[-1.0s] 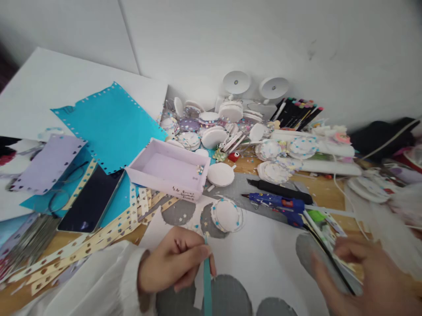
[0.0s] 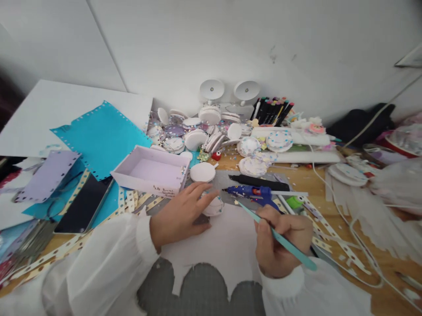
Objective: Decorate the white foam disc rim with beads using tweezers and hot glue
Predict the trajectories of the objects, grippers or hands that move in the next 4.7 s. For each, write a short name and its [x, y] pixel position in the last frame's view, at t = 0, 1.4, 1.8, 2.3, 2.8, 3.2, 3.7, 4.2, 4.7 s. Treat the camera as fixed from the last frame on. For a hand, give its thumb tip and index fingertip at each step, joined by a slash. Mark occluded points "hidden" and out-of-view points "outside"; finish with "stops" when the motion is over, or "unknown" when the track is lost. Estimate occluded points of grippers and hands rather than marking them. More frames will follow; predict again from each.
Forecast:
teal tweezers: [276, 235] [239, 248] [243, 236] [241, 238] [236, 247] [249, 227] [238, 214] [233, 215] [233, 216]
white foam disc with beaded wire rim: [212, 205] [201, 224] [201, 224] [201, 224] [200, 223] [201, 232] [194, 242] [195, 249] [195, 249]
left hand: [208, 222]/[219, 195] [205, 244]/[192, 234] [205, 242]/[199, 229] [205, 241]/[201, 227] [205, 241]/[200, 229] [197, 250]/[182, 236] [179, 230]/[174, 225] [185, 235]/[178, 230] [186, 236]/[177, 230]
right hand: [261, 219]/[278, 246] [230, 241]/[243, 256] [233, 226]/[242, 239] [230, 227]/[240, 239] [230, 238]/[237, 257] [246, 227]/[246, 225] [238, 217]/[234, 214] [232, 217]/[229, 214] [232, 219]/[229, 215]

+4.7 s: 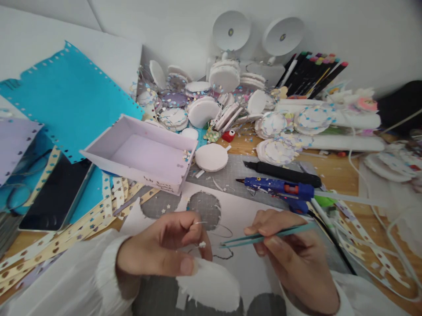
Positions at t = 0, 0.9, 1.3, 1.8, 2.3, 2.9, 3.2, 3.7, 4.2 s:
teal tweezers: [270, 235] [272, 239] [277, 236] [277, 228] [275, 232] [301, 262] [301, 267] [288, 239] [273, 273]
white foam disc with beaded wire rim: [210, 283] [210, 288] [209, 286] [213, 244] [211, 244] [214, 232] [210, 220] [203, 197] [203, 202]
left hand: [198, 273]/[180, 246] [196, 276]/[180, 246] [197, 273]/[181, 245] [208, 272]/[187, 262] [210, 274]/[192, 270] [206, 253]/[197, 257] [206, 242]/[207, 248] [209, 236]/[221, 212] [214, 287]/[218, 280]
right hand: [267, 238]/[264, 233] [272, 242]/[267, 239] [282, 238]/[277, 233] [284, 225]/[275, 224] [273, 231]/[264, 232] [313, 259]/[308, 267] [320, 274]/[318, 281] [294, 239]/[289, 240] [281, 282]/[285, 287]

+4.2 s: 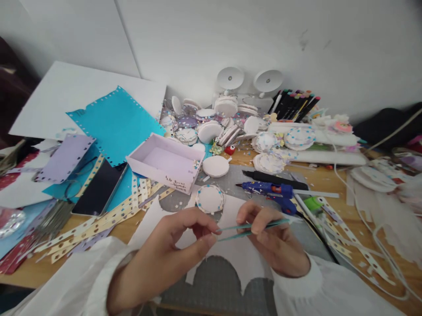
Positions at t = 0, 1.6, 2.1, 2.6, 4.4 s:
teal tweezers: [253, 228] [261, 297] [287, 296] [313, 295] [242, 236]
left hand: [216, 236]/[219, 236] outside unknown
right hand: [258, 233]/[259, 234] outside unknown

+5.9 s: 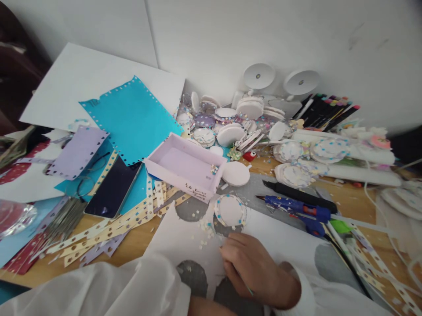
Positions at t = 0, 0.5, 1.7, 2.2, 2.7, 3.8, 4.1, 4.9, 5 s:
blue hot glue gun: [303, 209] [303, 209] [303, 209] [303, 209] [303, 209] [297, 231] [297, 233] [293, 234] [293, 234]
teal tweezers: [237, 271] [256, 275] hidden [238, 269] [230, 279] [227, 270] stops
small blue bead: hidden [231, 238] [235, 248] [227, 236] [219, 225] [229, 234] stops
right hand: [228, 255]/[221, 266] [255, 269]/[270, 312] unknown

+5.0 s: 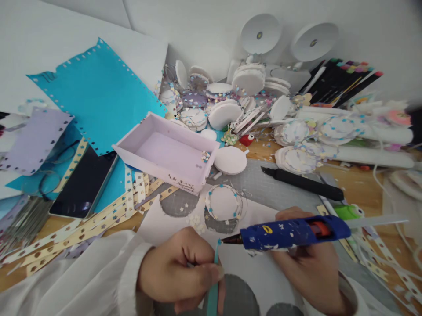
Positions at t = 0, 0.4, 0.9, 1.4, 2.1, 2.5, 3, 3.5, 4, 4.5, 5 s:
blue hot glue gun: [297, 233] [298, 238] [306, 191] [300, 191] stops
teal tweezers: [214, 285] [214, 285] [213, 286] [216, 297] [250, 287] [365, 288] [368, 309] [293, 282] [291, 286] [306, 283] [306, 280]
white foam disc with beaded wire rim: [223, 203] [223, 203] [223, 203] [223, 203] [223, 203] [225, 205] [222, 234] [221, 243] stops
small blue bead: [220, 241] [219, 241] [217, 241] [213, 236] [256, 227] [290, 220] [274, 241] [243, 242] [242, 244] [246, 243] [245, 246]
left hand: [234, 265]/[188, 305] [234, 266]/[188, 308] [229, 266]/[185, 310] [226, 260]/[188, 304] [252, 263]/outside [238, 222]/[250, 181] [226, 256]/[246, 219] [221, 262]/[244, 222] [221, 263]/[244, 223] stops
right hand: [269, 232]/[276, 230] [270, 230]/[284, 227] [286, 198]/[302, 197] [322, 240]/[352, 250] [262, 308]/outside [333, 253]/[355, 278] [336, 273]/[357, 304] [293, 276]/outside [276, 278]/outside [295, 270]/[311, 292] unknown

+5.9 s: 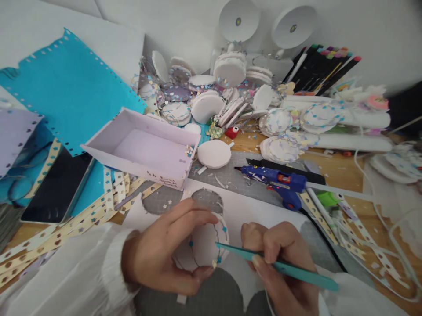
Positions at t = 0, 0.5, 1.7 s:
teal tweezers: [277, 265] [282, 263] [336, 262]
white foam disc with beaded wire rim: [203, 242] [203, 241] [216, 218]
left hand: [201, 264]/[222, 224] [201, 262]/[221, 220] [217, 235]/[244, 189]
right hand: [261, 249]/[271, 267] [264, 247]/[273, 262] [310, 238]/[325, 252]

